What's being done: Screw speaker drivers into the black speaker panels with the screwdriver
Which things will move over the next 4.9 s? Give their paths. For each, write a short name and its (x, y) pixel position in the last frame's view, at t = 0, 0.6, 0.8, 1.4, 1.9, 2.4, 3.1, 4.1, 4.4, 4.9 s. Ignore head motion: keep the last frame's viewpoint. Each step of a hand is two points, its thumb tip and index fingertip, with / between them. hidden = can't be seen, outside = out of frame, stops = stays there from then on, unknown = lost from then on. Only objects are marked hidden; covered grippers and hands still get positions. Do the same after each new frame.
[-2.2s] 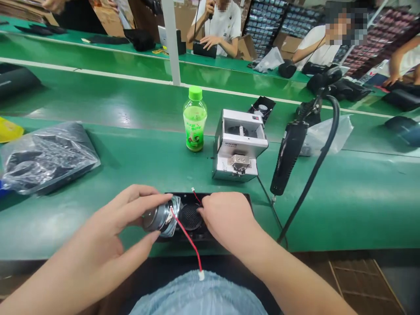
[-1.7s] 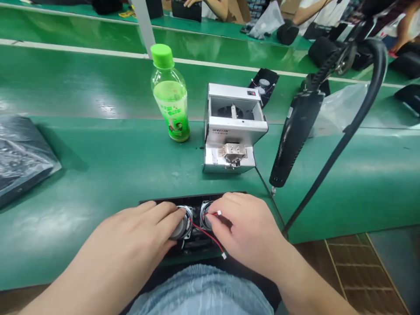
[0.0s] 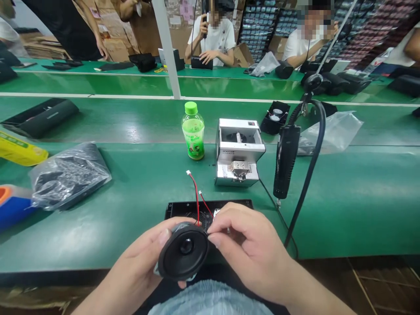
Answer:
round speaker driver with red wire: (185, 251) (186, 259) (186, 258) (190, 253) (191, 256) (193, 264) (192, 249) (195, 252) (195, 251) (196, 255)
left hand: (176, 230)/(196, 230) (177, 233)/(200, 233) (177, 232)/(202, 233) (179, 230)/(203, 232) (181, 230)/(208, 234) (184, 238)/(205, 240) (185, 227)/(206, 228) (183, 227)/(209, 231) (183, 228)/(209, 230) (185, 230)/(212, 232)
right hand: (213, 236)/(212, 243) (216, 240)/(212, 247) (219, 240)/(216, 251) (223, 240)/(221, 243) (226, 235)/(218, 245) (216, 251)/(216, 260) (219, 237)/(218, 242) (228, 237)/(224, 241) (229, 236)/(226, 242) (233, 241)/(226, 246)

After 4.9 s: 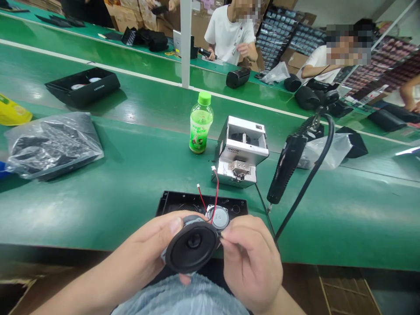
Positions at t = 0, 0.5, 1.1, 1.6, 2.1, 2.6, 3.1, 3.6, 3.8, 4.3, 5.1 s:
round speaker driver with red wire: (192, 245) (190, 237) (189, 227) (192, 234) (191, 236) (165, 212) (187, 221) (197, 212) (201, 208) (196, 205) (195, 209)
left hand: (185, 219)/(210, 225) (172, 212)/(206, 216) (207, 244)/(202, 221) (207, 256)/(204, 227) (207, 254)/(202, 230) (166, 214)/(180, 199) (174, 224)/(196, 206) unknown
right hand: (229, 236)/(223, 240) (228, 236)/(223, 240) (223, 241)/(220, 247) (218, 239)/(215, 248) (215, 236)/(214, 249) (227, 217)/(227, 208) (212, 222)/(205, 223) (216, 235)/(214, 234) (224, 223)/(222, 215) (218, 229)/(212, 216) (221, 230)/(213, 217)

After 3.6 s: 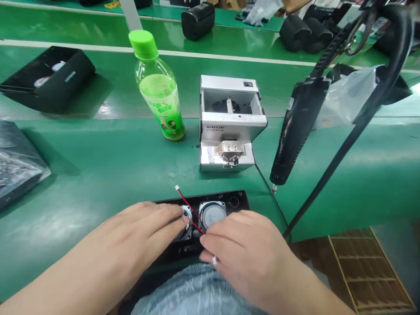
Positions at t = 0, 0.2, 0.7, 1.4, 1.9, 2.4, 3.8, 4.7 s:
round speaker driver with red wire: (179, 228) (183, 221) (176, 219) (178, 221) (176, 223) (176, 223) (175, 227) (171, 215)
black electric screwdriver: (298, 131) (298, 131) (298, 131) (298, 131) (298, 131) (298, 131) (298, 131) (409, 114)
black speaker panel: (197, 227) (197, 227) (197, 227) (197, 227) (197, 227) (197, 227) (190, 230) (178, 220)
right hand: (209, 253)/(207, 250) (218, 234)/(214, 223) (214, 234)/(205, 219) (219, 234)/(207, 221) (215, 232)/(209, 218) (220, 233)/(207, 218) (221, 214)/(218, 199) outside/(362, 116)

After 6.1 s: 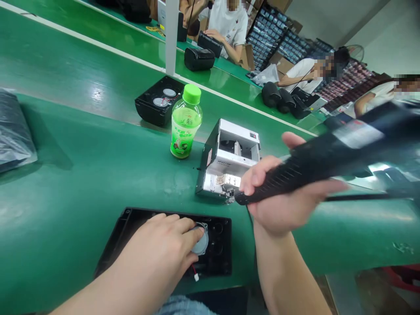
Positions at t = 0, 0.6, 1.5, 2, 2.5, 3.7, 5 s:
black electric screwdriver: (322, 160) (305, 208) (296, 205) (291, 213) (292, 215) (350, 211) (291, 305)
right hand: (371, 163)/(288, 135) (349, 213)/(273, 176) (312, 229)/(268, 177) (297, 230)/(253, 190) (295, 256)/(241, 196) outside/(338, 164) (279, 276)/(284, 276)

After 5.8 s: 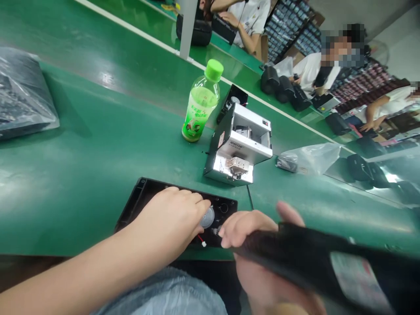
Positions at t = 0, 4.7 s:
black electric screwdriver: (315, 261) (256, 176)
left hand: (196, 226)/(204, 211) (206, 236)/(207, 229)
right hand: (332, 234)/(284, 180) (298, 182)/(244, 147)

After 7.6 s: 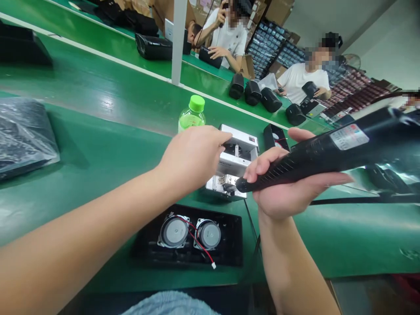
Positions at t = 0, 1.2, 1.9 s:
black electric screwdriver: (322, 156) hidden (248, 276)
black speaker panel: (190, 237) (199, 236) (198, 235)
left hand: (217, 150)/(228, 143) (178, 254)/(182, 204) (178, 257)/(183, 206)

